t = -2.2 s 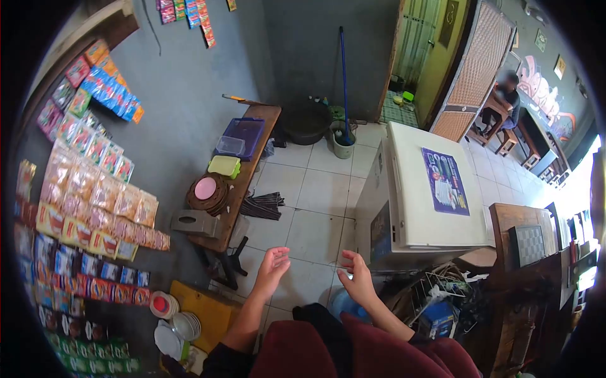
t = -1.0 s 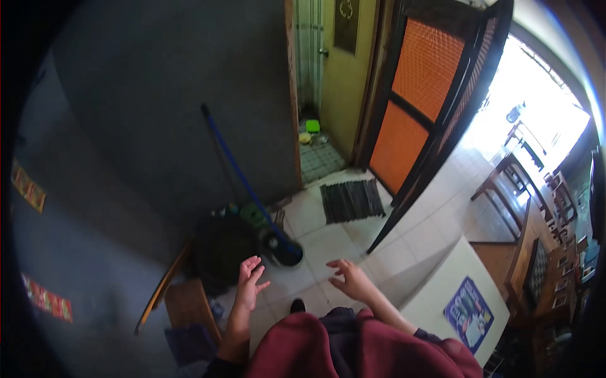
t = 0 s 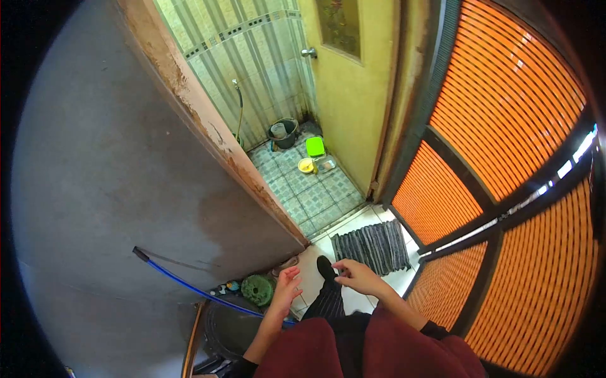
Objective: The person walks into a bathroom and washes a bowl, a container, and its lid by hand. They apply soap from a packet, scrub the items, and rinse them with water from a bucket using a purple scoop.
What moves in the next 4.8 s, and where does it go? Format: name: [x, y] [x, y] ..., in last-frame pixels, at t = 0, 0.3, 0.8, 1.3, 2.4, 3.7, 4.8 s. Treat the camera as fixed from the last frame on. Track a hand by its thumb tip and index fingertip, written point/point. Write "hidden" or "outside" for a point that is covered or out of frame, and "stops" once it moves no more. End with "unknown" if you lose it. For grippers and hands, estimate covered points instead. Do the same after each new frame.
cream bowl: [306, 165] [306, 165] [306, 165] [306, 165] [306, 165] [295, 148] [290, 163]
metal fork: hidden [313, 162] [313, 162] [313, 162] [313, 162] [304, 145] [303, 166]
left hand: [299, 277]/[296, 267] [289, 200]/[289, 197] [297, 189]/[296, 186] [253, 153]/[254, 152] [265, 150]/[263, 149] [295, 150]/[287, 151] [287, 165]/[287, 166]
right hand: [337, 279]/[335, 265] [331, 206]/[331, 195] [356, 182]/[354, 181] [322, 122]/[323, 125] [272, 171]/[274, 176] [306, 144]/[307, 145] [312, 165]/[309, 164]

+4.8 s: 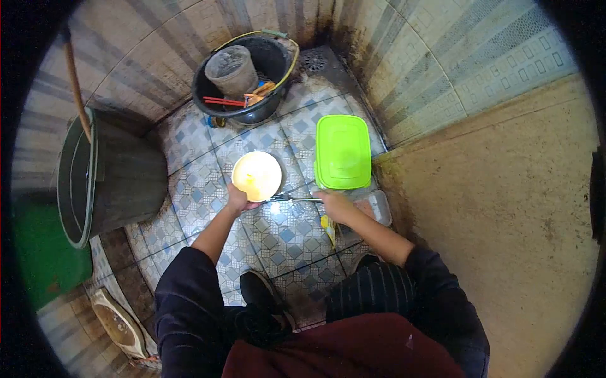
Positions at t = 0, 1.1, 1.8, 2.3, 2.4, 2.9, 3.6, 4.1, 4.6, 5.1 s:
cream bowl: [257, 176] [255, 173] [255, 173] [255, 173] [255, 173] [255, 173] [258, 177] [254, 160] [260, 140] [271, 142]
yellow dish soap packet: [329, 228] [243, 192] [248, 197] [250, 201] [250, 203] [306, 230] stops
pinkish-brown sponge: [365, 210] [365, 210] [365, 210] [365, 210] [365, 210] [364, 210] [353, 211] [265, 159] [254, 161] [259, 138]
left hand: [247, 182]/[249, 181] [244, 198]/[242, 191] [244, 194]/[246, 195] [247, 198]/[249, 199] [247, 200]/[250, 202] [291, 234]/[306, 230] [252, 197]/[247, 195] [244, 175]/[240, 168] [216, 131]/[232, 130] [233, 135]/[241, 130]
right hand: [325, 204]/[316, 195] [249, 201]/[248, 195] [247, 189]/[246, 186] [252, 180]/[250, 185] [251, 180]/[248, 184] [360, 208]/[373, 209] [348, 205]/[356, 207] [261, 168]/[273, 155] [242, 161]/[251, 160] [252, 147]/[254, 141]

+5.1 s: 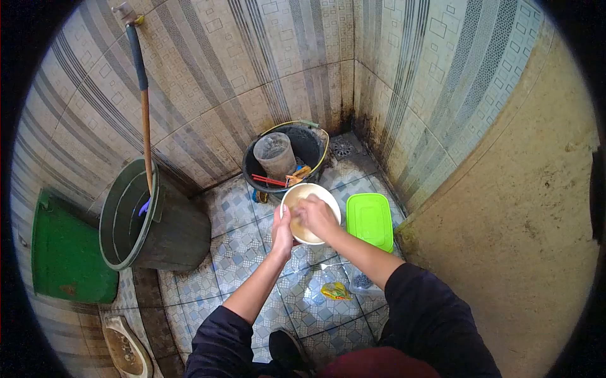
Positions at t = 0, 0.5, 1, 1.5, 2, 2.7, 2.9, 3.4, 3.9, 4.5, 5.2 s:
cream bowl: [311, 214] [305, 214] [307, 206] [304, 215] [312, 213] [304, 216] [303, 211] [301, 213] [310, 211] [307, 219] [299, 218]
pinkish-brown sponge: [301, 210] [309, 214] [295, 202] [307, 220] [299, 230] [303, 201] [296, 210] [308, 219] [298, 230] [293, 217] [311, 206]
left hand: [282, 205]/[287, 203] [278, 199]/[286, 197] [277, 200]/[284, 198] [284, 219]/[290, 212] [284, 202]/[285, 197] [278, 202]/[279, 195] [276, 200]/[277, 193] [278, 199]/[282, 192] [284, 204]/[282, 197] [276, 206]/[281, 201] [273, 198]/[281, 197]
right hand: [296, 216]/[297, 212] [313, 224]/[313, 222] [296, 207]/[301, 204] [307, 226]/[313, 225] [285, 211]/[283, 218] [291, 223]/[295, 221] [296, 221]/[302, 219] [304, 220]/[304, 217] [286, 209]/[282, 217] [298, 222]/[299, 220] [303, 221]/[308, 216]

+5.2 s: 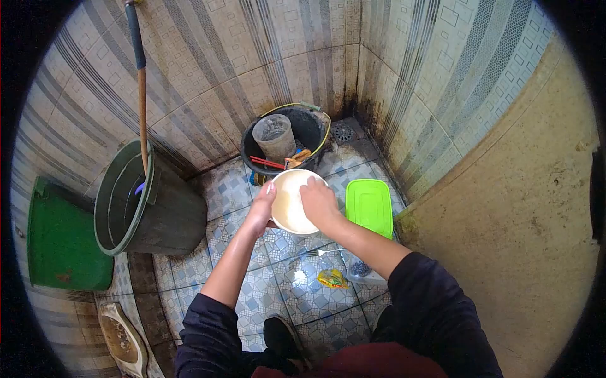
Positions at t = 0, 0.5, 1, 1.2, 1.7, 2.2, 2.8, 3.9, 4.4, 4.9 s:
cream bowl: [298, 201] [296, 207] [302, 207] [309, 205] [288, 190] [297, 193] [279, 227] stops
metal fork: [329, 251] [329, 251] [329, 251] [329, 251] [329, 251] [329, 251] [329, 251] [297, 197] [312, 215] [323, 241]
pinkish-brown sponge: [311, 189] [301, 188] [293, 192] [311, 159] [325, 183] [315, 189] [316, 218] [308, 215] [317, 202] [332, 208]
left hand: [272, 180]/[279, 179] [262, 186]/[289, 187] [283, 182]/[293, 185] [284, 184]/[296, 188] [258, 196]/[271, 189] [289, 195]/[293, 199] [291, 241]/[295, 229] [301, 191]/[303, 193] [319, 214]/[321, 216] [329, 222]/[338, 226]
right hand: [302, 205]/[307, 200] [289, 207]/[284, 199] [287, 189]/[293, 184] [298, 166]/[306, 164] [318, 182]/[315, 170] [314, 184]/[313, 184] [309, 207]/[312, 212] [304, 217]/[315, 221] [315, 192]/[325, 184] [324, 187]/[320, 196]

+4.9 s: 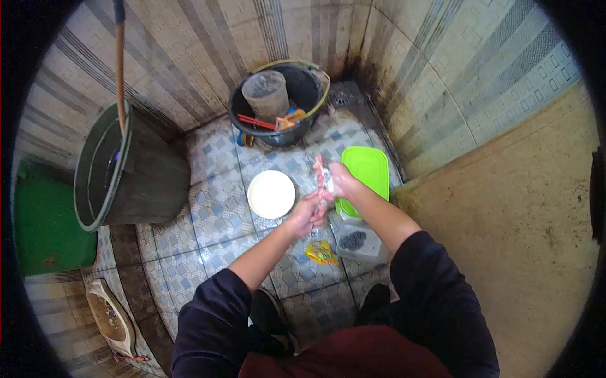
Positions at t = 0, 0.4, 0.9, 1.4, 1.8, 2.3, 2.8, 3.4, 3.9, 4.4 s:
metal fork: [316, 215] [291, 234] [300, 231] stops
yellow dish soap packet: [321, 252] [321, 252] [321, 252] [349, 246] [355, 254] [357, 259] [355, 264] [353, 259] [358, 262] [357, 264]
pinkish-brown sponge: [326, 177] [366, 235] [373, 240] [380, 244] stops
left hand: [322, 193]/[331, 198] [296, 233]/[295, 237] [300, 249]/[308, 232] [348, 242]/[349, 238] [353, 253]/[354, 252] [357, 255]/[353, 257] [355, 262]/[352, 261] [351, 256]/[349, 259] [356, 261]/[353, 262] [357, 262]/[354, 263]
right hand: [319, 152]/[314, 162] [363, 245]/[367, 240] [349, 244]/[350, 235] [352, 253]/[350, 248] [358, 252]/[355, 246] [369, 246]/[360, 248] [366, 245]/[357, 249] [355, 258]/[350, 256] [367, 249]/[361, 248] [362, 251]/[357, 251]

